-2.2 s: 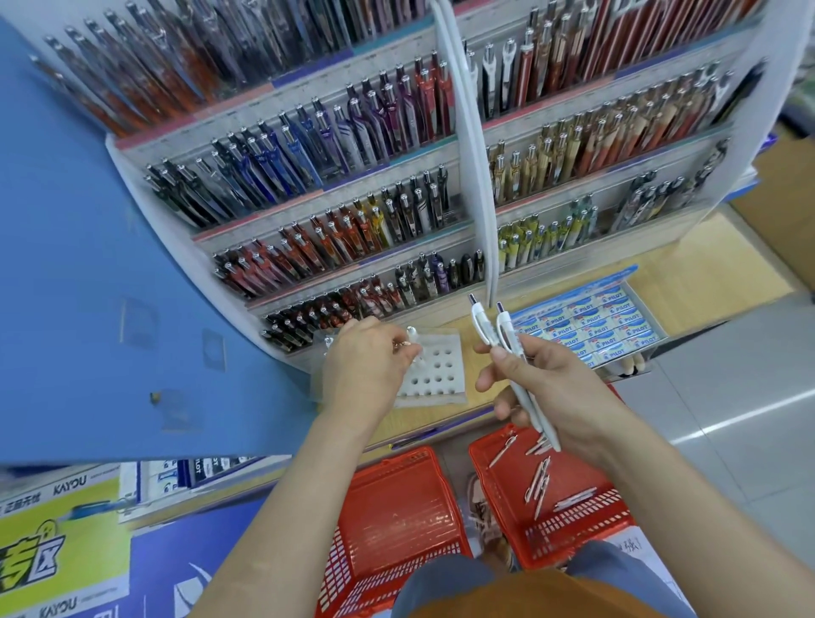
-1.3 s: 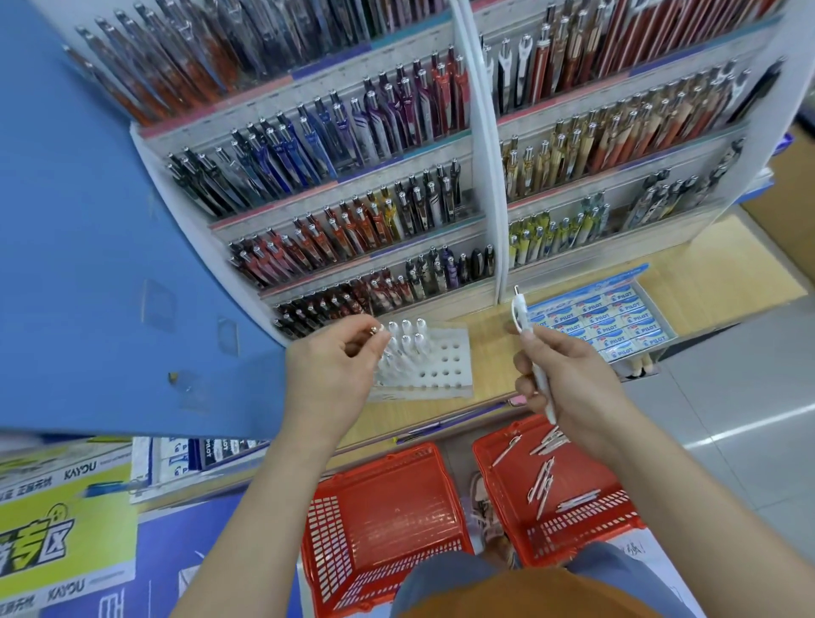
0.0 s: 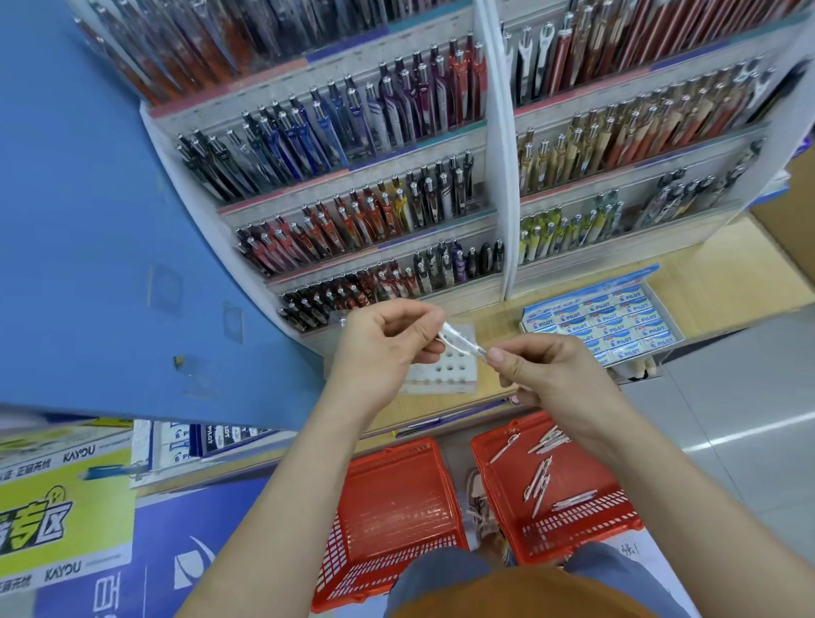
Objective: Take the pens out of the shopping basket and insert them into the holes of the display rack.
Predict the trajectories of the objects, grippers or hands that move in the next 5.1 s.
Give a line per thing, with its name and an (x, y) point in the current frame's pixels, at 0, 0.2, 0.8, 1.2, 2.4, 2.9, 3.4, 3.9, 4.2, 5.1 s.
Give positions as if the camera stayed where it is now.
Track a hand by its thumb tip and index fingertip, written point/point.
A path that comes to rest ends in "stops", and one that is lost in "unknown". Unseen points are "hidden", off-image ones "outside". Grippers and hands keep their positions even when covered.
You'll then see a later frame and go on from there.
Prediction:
white click pen: (474, 349) (434, 348) (360, 365) (382, 367) hidden hidden hidden hidden hidden hidden
bunch of white pens: (550, 440) (550, 440) (550, 440) (550, 440) (550, 440) (550, 440) (561, 437) (572, 452) (593, 474) outside
left hand: (439, 316)/(446, 313) (382, 317)/(390, 309) (348, 340)/(350, 337) (379, 357)/(377, 356) (580, 429)/(588, 428) (564, 478)/(569, 482) (553, 437)/(545, 431) (551, 447)/(542, 445) (585, 463)/(584, 470) (796, 387)/(789, 386)
right hand: (488, 353)/(480, 360) (476, 335)/(469, 338) (462, 371)/(471, 356) (465, 368)/(473, 353) (726, 443)/(709, 438) (646, 501)/(645, 495) (562, 436)/(570, 444) (572, 454)/(574, 452) (583, 444)/(586, 451) outside

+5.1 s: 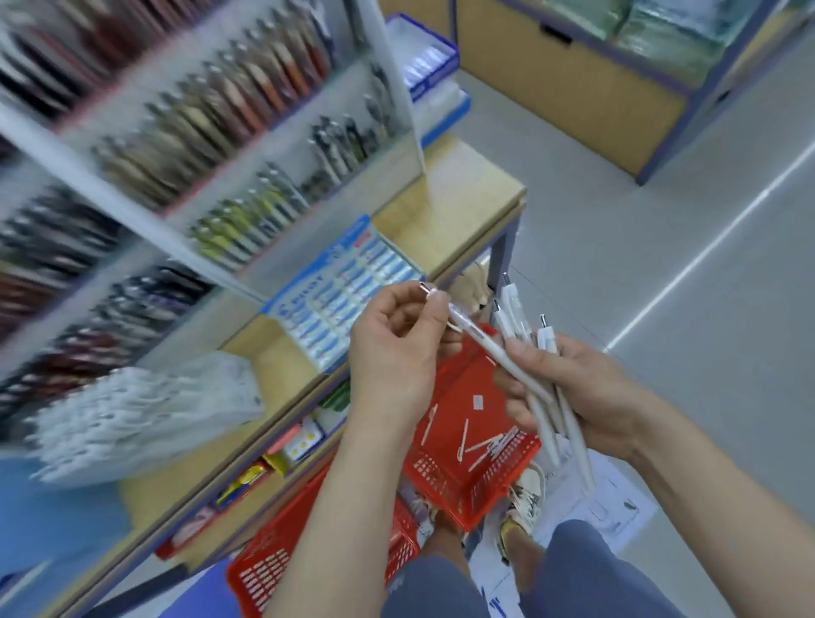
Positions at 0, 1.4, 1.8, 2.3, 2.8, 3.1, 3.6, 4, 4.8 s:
bunch of white pens: (545, 389) (246, 352) (233, 362) (164, 383) (142, 393) (217, 379) (206, 401) (216, 407) (153, 431)
white click pen: (490, 347) (108, 374) (130, 381) hidden hidden hidden hidden hidden hidden
white click pen: hidden (248, 355) (231, 360) (157, 375) (95, 391) outside (60, 452) hidden hidden
white click pen: hidden hidden hidden hidden hidden hidden (199, 360) (210, 385) (91, 413)
left hand: (439, 292)/(438, 293) (93, 350)/(98, 348) (128, 357)/(133, 356) (94, 333)/(118, 333) (26, 374)/(21, 351) outside (47, 438)/(54, 433) (95, 435)/(96, 436) (56, 394)/(58, 389)
right hand: (501, 341)/(495, 356) (226, 339)/(217, 325) (206, 346)/(215, 334) (128, 380)/(154, 361) (103, 364)/(120, 388) (192, 356)/(191, 366) (194, 371)/(190, 380) (199, 373)/(188, 386) (118, 410)/(111, 428)

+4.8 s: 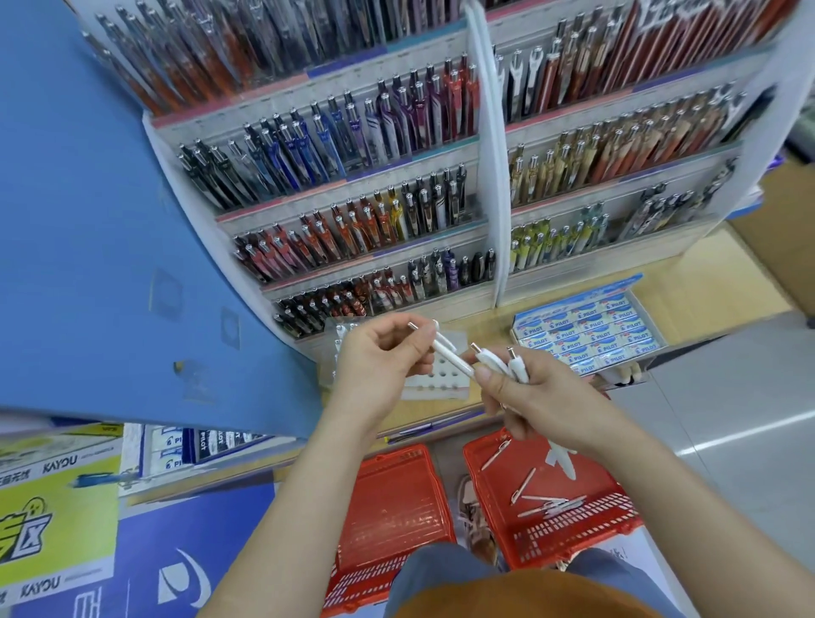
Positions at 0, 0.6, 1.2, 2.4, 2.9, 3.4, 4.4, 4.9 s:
bunch of white pens: (528, 401) (544, 387) (556, 386) (570, 385) (561, 379) (551, 379) (485, 348) (421, 346)
white click pen: (452, 358) (436, 331) (448, 338) hidden hidden hidden hidden hidden
white click pen: hidden hidden hidden (476, 323) (418, 312) (429, 334) hidden hidden
left hand: (428, 331)/(435, 329) (388, 313)/(393, 307) (444, 316)/(439, 321) (439, 303)/(446, 294) (387, 292)/(390, 275) (429, 327)/(425, 326) (452, 321)/(455, 319) (399, 324)/(402, 323)
right hand: (475, 365)/(465, 377) (513, 349)/(504, 349) (532, 335)/(512, 333) (507, 335)/(501, 359) (534, 346)/(519, 330) (520, 329)/(496, 335) (488, 352)/(469, 349) (498, 364)/(494, 367)

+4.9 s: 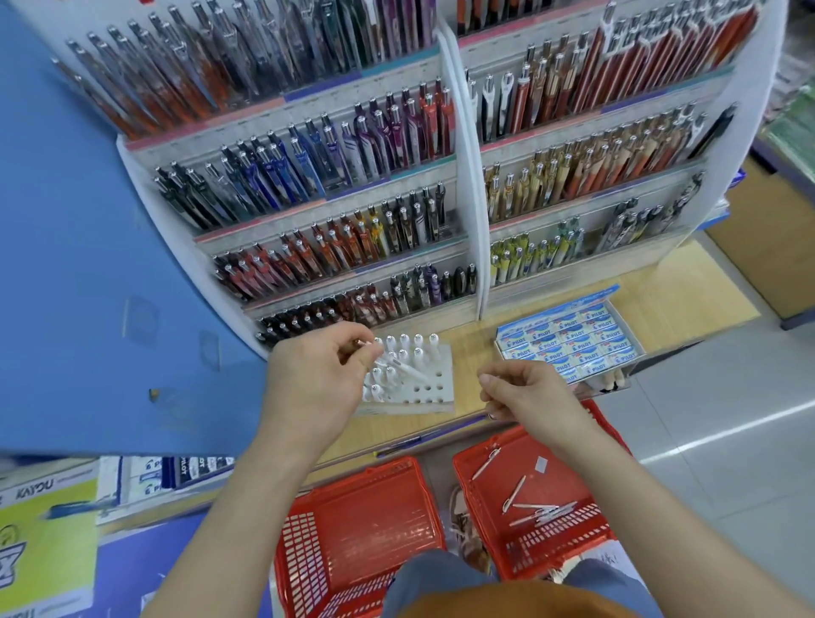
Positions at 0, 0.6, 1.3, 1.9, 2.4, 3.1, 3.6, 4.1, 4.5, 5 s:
white click pen: (514, 493) (514, 493) (514, 493) (514, 493) (514, 493) (508, 490) (526, 491) (542, 483) (632, 471) (706, 413)
white click pen: hidden hidden hidden hidden (520, 517) (520, 517) (528, 511) (552, 486) (643, 463) (755, 451)
white click pen: hidden hidden hidden hidden (549, 500) (532, 498) (569, 478) (578, 498) (673, 494) outside
left hand: (380, 343)/(383, 342) (403, 364)/(397, 363) (416, 367)/(404, 358) (577, 459)/(564, 471) (531, 502)/(531, 502) (514, 486)/(516, 484) (531, 504)/(534, 490) (559, 490)/(562, 487) (643, 445)/(659, 461) (728, 397)/(725, 401)
right hand: (481, 378)/(477, 381) (451, 389)/(449, 389) (473, 396)/(465, 399) (677, 502)/(667, 493) (568, 492)/(570, 491) (551, 506)/(553, 505) (568, 462)/(566, 460) (573, 474)/(565, 474) (650, 461)/(655, 472) (765, 439)/(755, 443)

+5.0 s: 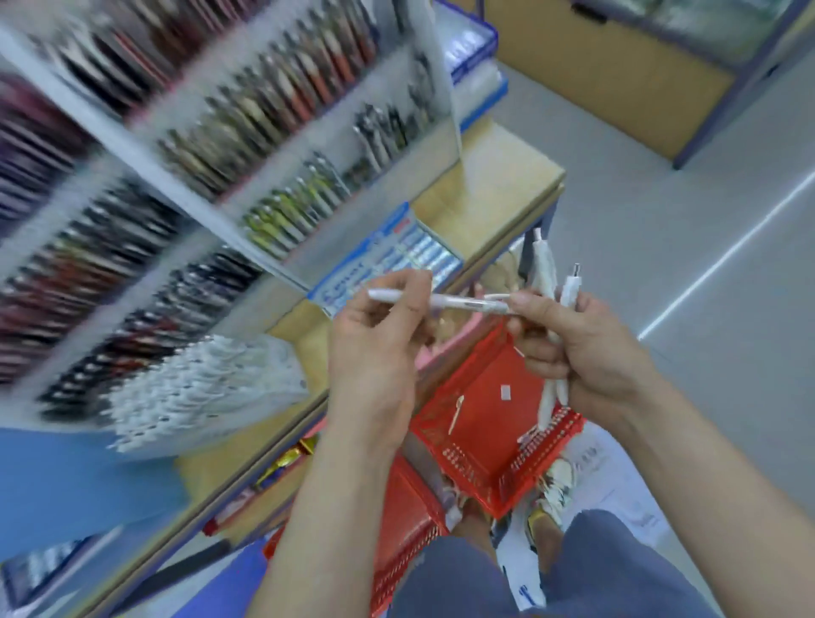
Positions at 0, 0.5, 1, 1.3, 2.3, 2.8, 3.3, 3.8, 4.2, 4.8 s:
white click pen: (443, 302) (279, 307) (132, 325) (61, 353) (175, 368) hidden hidden hidden hidden hidden
white click pen: (549, 312) (342, 266) (270, 305) (308, 322) (321, 359) (316, 360) (272, 379) (180, 383) (219, 376) hidden
white click pen: (558, 350) (314, 291) (238, 311) (282, 330) (307, 381) (296, 384) (252, 383) (276, 364) (285, 365) (260, 365)
left hand: (429, 279)/(432, 285) (237, 305)/(232, 285) (58, 310)/(51, 300) (13, 354)/outside (185, 354)/(185, 355) (217, 350)/(210, 349) (147, 348)/(147, 340) (89, 372)/(79, 375) (158, 371)/(163, 381) (205, 375)/(198, 378)
right hand: (511, 302)/(511, 310) (252, 265)/(266, 291) (158, 320)/(202, 348) (225, 300)/(240, 329) (262, 372)/(267, 368) (259, 358)/(252, 357) (187, 375)/(184, 373) (259, 327)/(245, 332) (271, 310)/(252, 316) (247, 340)/(236, 343)

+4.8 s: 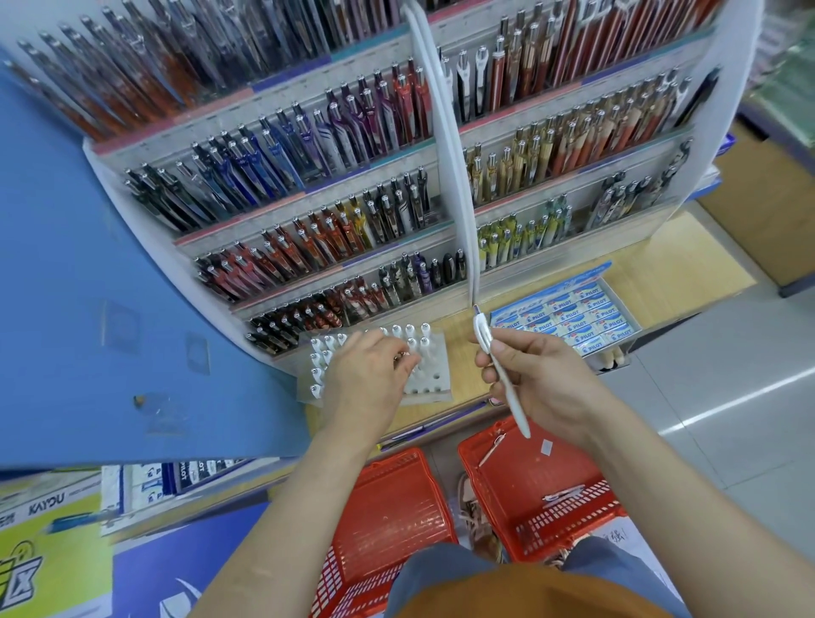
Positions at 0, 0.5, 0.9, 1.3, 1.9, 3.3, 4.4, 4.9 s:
white click pen: (502, 373) (487, 384) (376, 366) (376, 379) (387, 385) hidden hidden hidden
white click pen: (492, 449) (492, 449) (492, 449) (492, 449) (492, 449) (492, 449) (513, 449) (554, 447)
white click pen: hidden hidden hidden hidden hidden (580, 427) (580, 427) (568, 438)
pair of white pens: (564, 494) (564, 494) (564, 494) (564, 494) (564, 494) (564, 494) (573, 443) (570, 454)
left hand: (414, 357)/(404, 356) (436, 342)/(438, 338) (344, 346)/(351, 346) (376, 366)/(373, 371) (388, 378)/(385, 380) (549, 493)/(549, 494) (503, 456)/(503, 445) (556, 450)/(560, 450)
right hand: (487, 345)/(467, 342) (461, 357)/(454, 374) (470, 356)/(468, 360) (442, 377)/(447, 372) (444, 377)/(448, 374) (612, 466)/(607, 466) (572, 449)/(578, 445) (559, 450)/(562, 458)

